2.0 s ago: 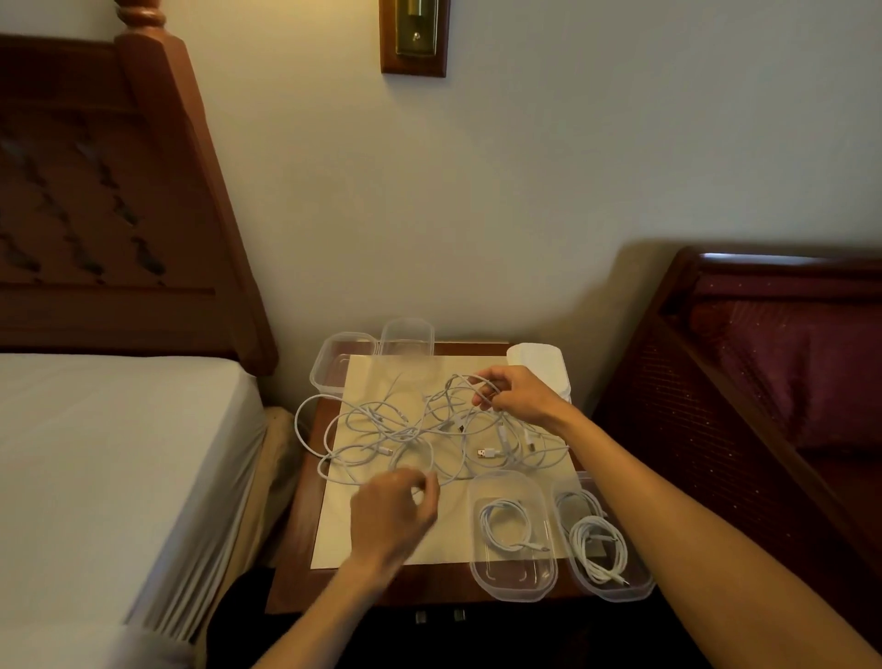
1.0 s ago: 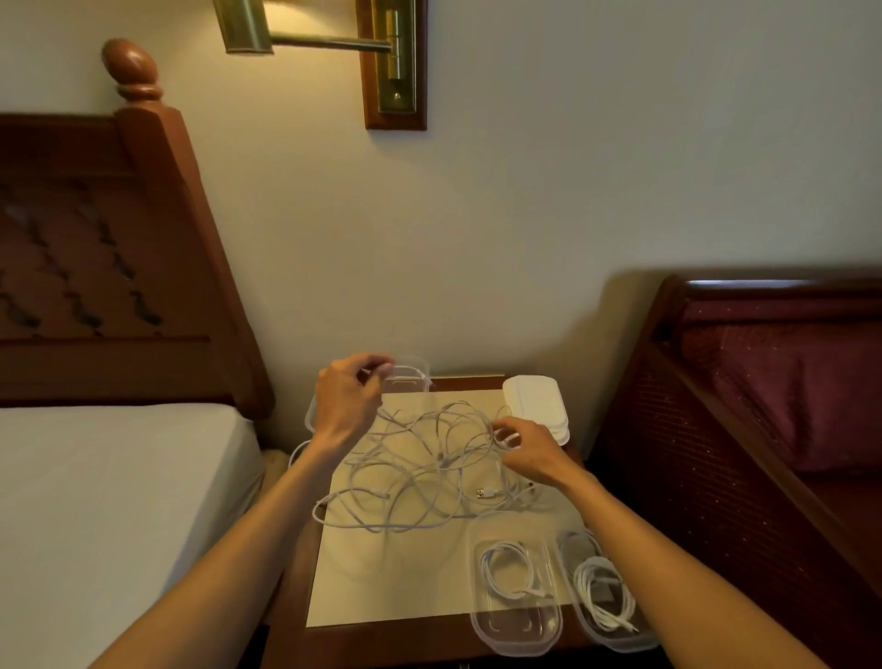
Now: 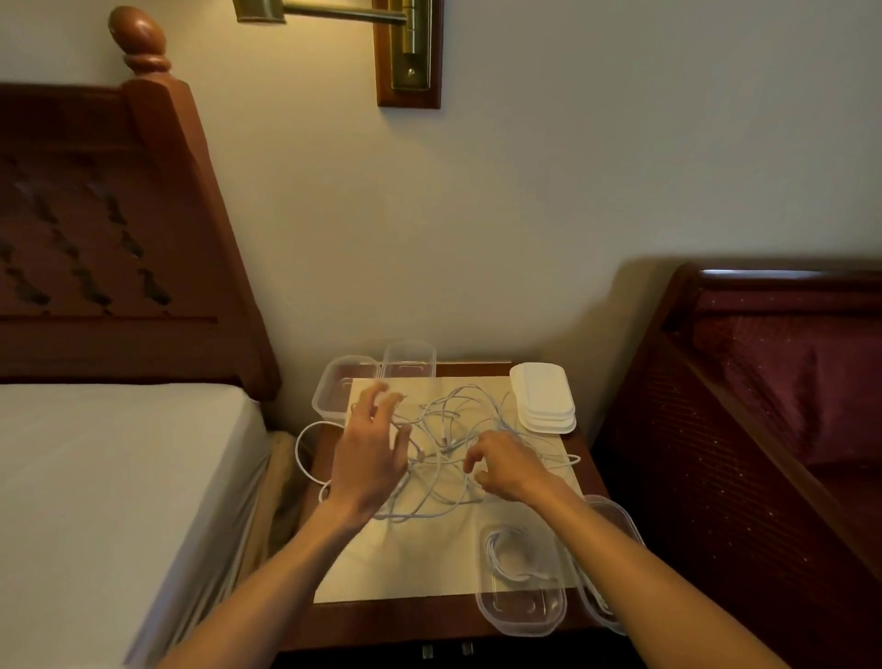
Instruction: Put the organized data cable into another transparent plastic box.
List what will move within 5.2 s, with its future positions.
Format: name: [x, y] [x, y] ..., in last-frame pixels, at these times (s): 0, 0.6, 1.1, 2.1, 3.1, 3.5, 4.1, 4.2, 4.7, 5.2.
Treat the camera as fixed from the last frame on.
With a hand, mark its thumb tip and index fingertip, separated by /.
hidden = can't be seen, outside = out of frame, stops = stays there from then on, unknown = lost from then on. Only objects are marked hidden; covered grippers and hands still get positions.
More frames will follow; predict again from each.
tangle of white data cables: [434, 452] [429, 451] [435, 451] [453, 456] [450, 451] [435, 437] [437, 458] [439, 459] [442, 453] [433, 454]
left hand: [409, 425]/[407, 401] [465, 483]/[455, 488] [496, 482]/[495, 437] [456, 406]/[460, 404] [455, 342]/[456, 316] [437, 255]/[438, 269] [425, 363]/[422, 333] [428, 345]/[413, 315] [448, 343]/[450, 344] [423, 311]/[422, 313]
right hand: [478, 473]/[465, 469] [509, 452]/[502, 443] [510, 412]/[521, 401] [524, 379]/[519, 357] [476, 315]/[472, 319] [496, 321]/[489, 337] [511, 258]/[493, 250] [491, 256]/[479, 255] [527, 210]/[511, 207] [503, 339]/[494, 333]

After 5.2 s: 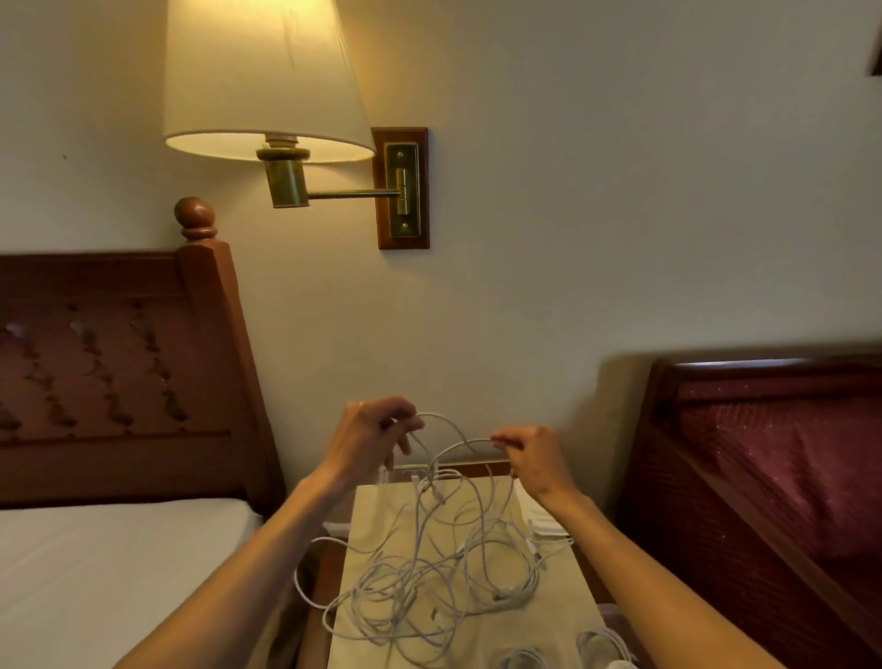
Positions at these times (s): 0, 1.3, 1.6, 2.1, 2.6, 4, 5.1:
gray data cable: hidden [416, 475] [429, 446] [384, 379] [378, 362] [434, 396] [510, 395]
tangle of white data cables: [434, 566] [415, 578] [415, 589] [435, 575] [460, 596] stops
left hand: [419, 423]/[419, 425] [421, 448]/[418, 442] [400, 428]/[410, 435] [341, 287]/[353, 288] [377, 246]/[382, 244] [360, 346]/[357, 347] [501, 433]/[467, 462]
right hand: [494, 443]/[486, 438] [431, 411]/[418, 418] [483, 401]/[462, 411] [525, 477]/[519, 493] [368, 503]/[374, 457] [448, 338]/[447, 381] [503, 320]/[470, 345]

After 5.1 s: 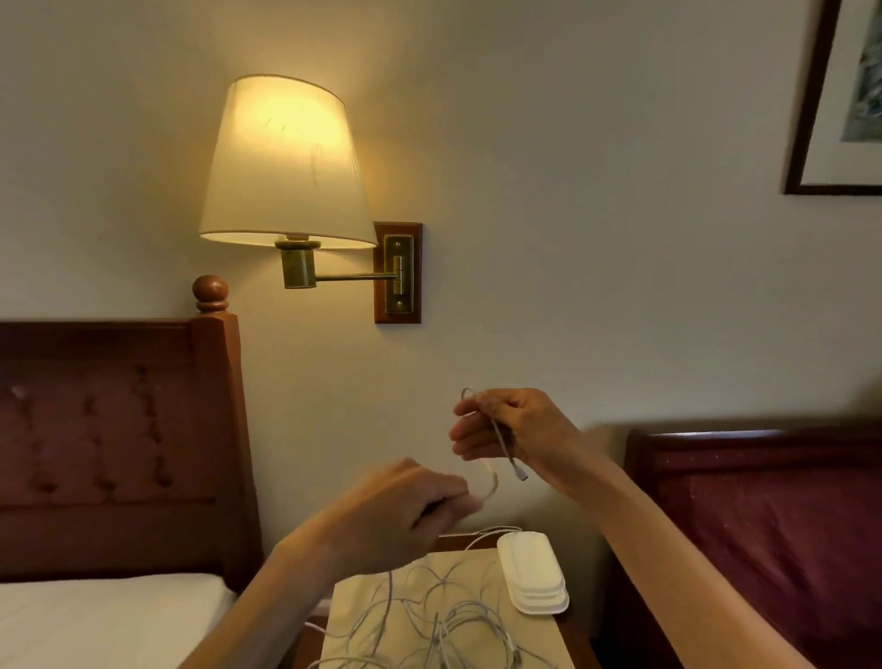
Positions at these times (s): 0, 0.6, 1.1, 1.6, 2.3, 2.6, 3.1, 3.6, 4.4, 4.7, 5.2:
gray data cable: [489, 462] [458, 448] [491, 394] [464, 432] [471, 405] [474, 442] [449, 476] [480, 436] [501, 604] [513, 667] outside
left hand: [481, 497]/[451, 523] [428, 375]/[426, 405] [426, 501]/[419, 530] [448, 409]/[447, 424] [410, 488]/[419, 518] [477, 510]/[454, 553] [433, 445]/[432, 471] [426, 527]/[407, 532] [354, 652]/outside outside outside
right hand: [483, 395]/[456, 416] [459, 422]/[448, 438] [511, 355]/[516, 360] [460, 395]/[444, 434] [489, 361]/[490, 373] [461, 396]/[448, 424] [440, 439]/[439, 477] [499, 395]/[494, 416] [531, 565]/[533, 615] [552, 625]/outside [536, 621]/outside

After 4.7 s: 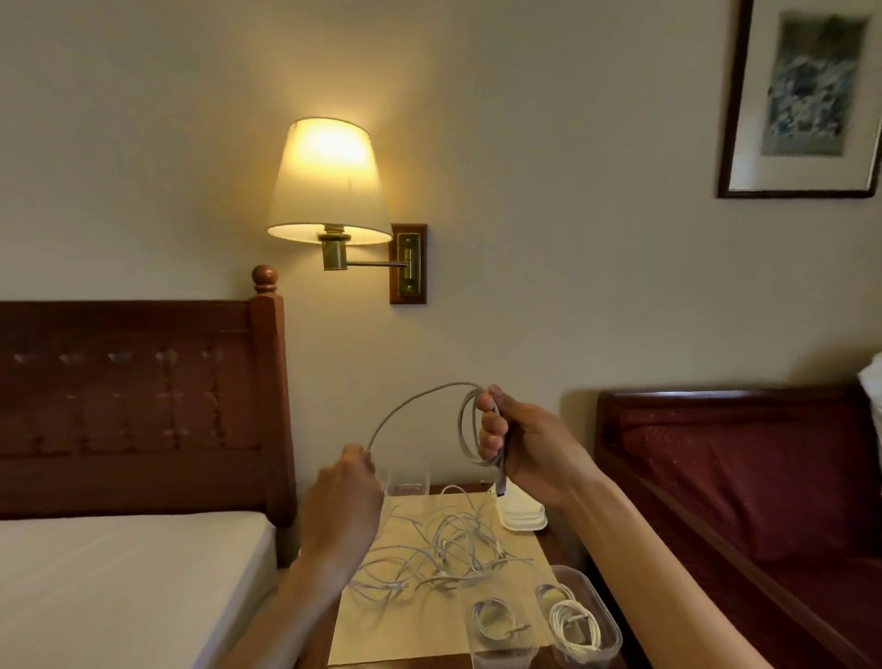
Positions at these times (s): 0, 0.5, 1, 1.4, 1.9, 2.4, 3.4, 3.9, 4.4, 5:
gray data cable: [474, 425] [478, 422] [460, 462] [449, 471] [447, 474] [446, 455] [447, 470] [436, 468] [435, 465] [430, 462]
left hand: [361, 453]/[370, 467] [433, 520]/[418, 548] [431, 442]/[439, 442] [419, 419]/[439, 411] [432, 443]/[448, 449] [434, 437]/[437, 416] [427, 427]/[436, 461] [413, 432]/[426, 460] [412, 427]/[427, 458] [411, 423]/[423, 451]
right hand: [490, 385]/[486, 405] [481, 378]/[470, 403] [455, 420]/[450, 458] [453, 422]/[458, 453] [453, 413]/[455, 456] [469, 402]/[449, 440] [458, 414]/[438, 450] [468, 448]/[467, 454] [452, 447]/[462, 441] [472, 486]/[463, 441]

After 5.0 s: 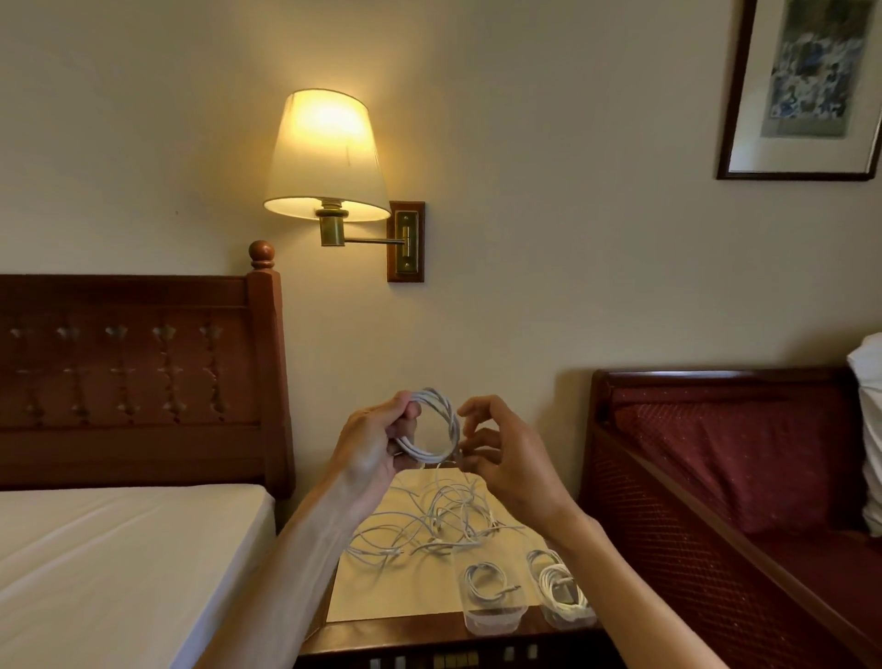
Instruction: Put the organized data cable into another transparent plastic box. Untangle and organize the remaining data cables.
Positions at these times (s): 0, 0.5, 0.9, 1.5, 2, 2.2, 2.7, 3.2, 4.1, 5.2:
gray data cable: [427, 426] [441, 448] [448, 453] [475, 525] [486, 575] [484, 578] [494, 571] stops
clear plastic box with coiled cable: [491, 590] [491, 590] [491, 590] [491, 590] [491, 590] [491, 590] [489, 576] [501, 562] stops
empty clear plastic box: [404, 461] [404, 461] [404, 461] [404, 461] [404, 461] [404, 461] [404, 461] [404, 461] [403, 456] [403, 572]
left hand: [410, 396]/[421, 421] [425, 436]/[433, 454] [421, 434]/[410, 455] [425, 542]/[432, 560] [417, 603]/[418, 598] [420, 606]/[418, 591] [419, 611]/[419, 592] [421, 611]/[419, 590] [385, 580]/[382, 584] [370, 599]/[377, 587]
right hand: [468, 457]/[459, 414] [460, 437]/[442, 449] [472, 440]/[455, 447] [491, 522]/[484, 532] [491, 611]/[490, 607] [490, 601]/[490, 605] [455, 590]/[470, 574] [469, 578]/[482, 562] [410, 460]/[407, 461] [439, 574]/[422, 573]

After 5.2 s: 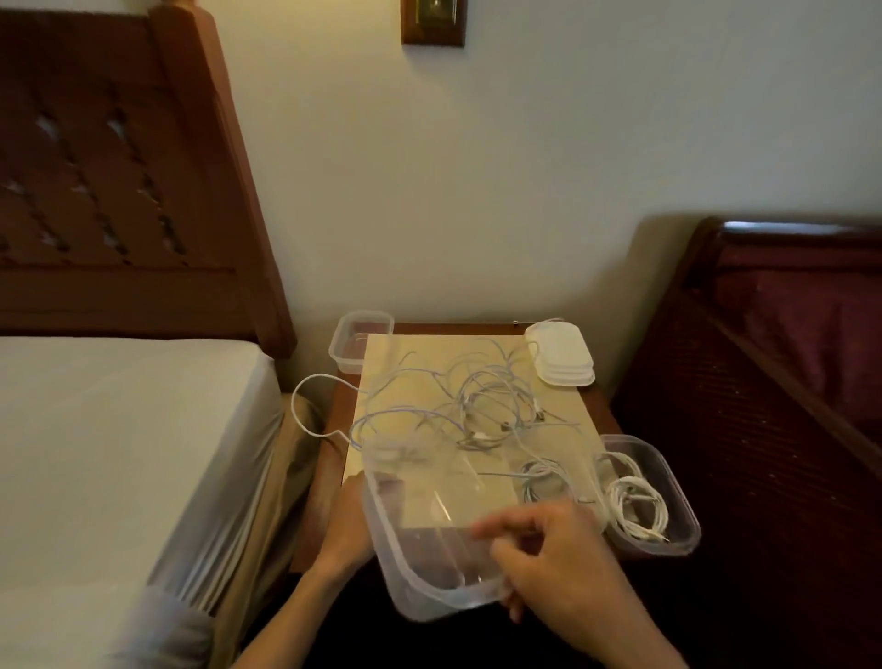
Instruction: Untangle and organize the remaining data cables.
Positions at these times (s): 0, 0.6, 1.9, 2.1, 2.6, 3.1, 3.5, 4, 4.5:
tangle of white data cables: [455, 407] [455, 407] [453, 405] [462, 385] [442, 400] [446, 398] [448, 370] [435, 387] [432, 396]
empty clear plastic box: [434, 527] [451, 530] [467, 504] stops
left hand: [387, 507]/[395, 497] [422, 529]/[426, 526] [411, 339]/[413, 341] [417, 275]/[419, 282] [407, 310]/[412, 320] [465, 381]/[457, 366] [475, 406]/[468, 412] [465, 405]/[463, 406] [468, 416]/[463, 422]
right hand: [493, 552]/[467, 552] [503, 542]/[490, 525] [525, 423]/[516, 415] [520, 343]/[518, 352] [492, 355]/[501, 360] [474, 341]/[479, 356] [485, 274]/[480, 291] [489, 323]/[484, 330] [477, 316]/[472, 323]

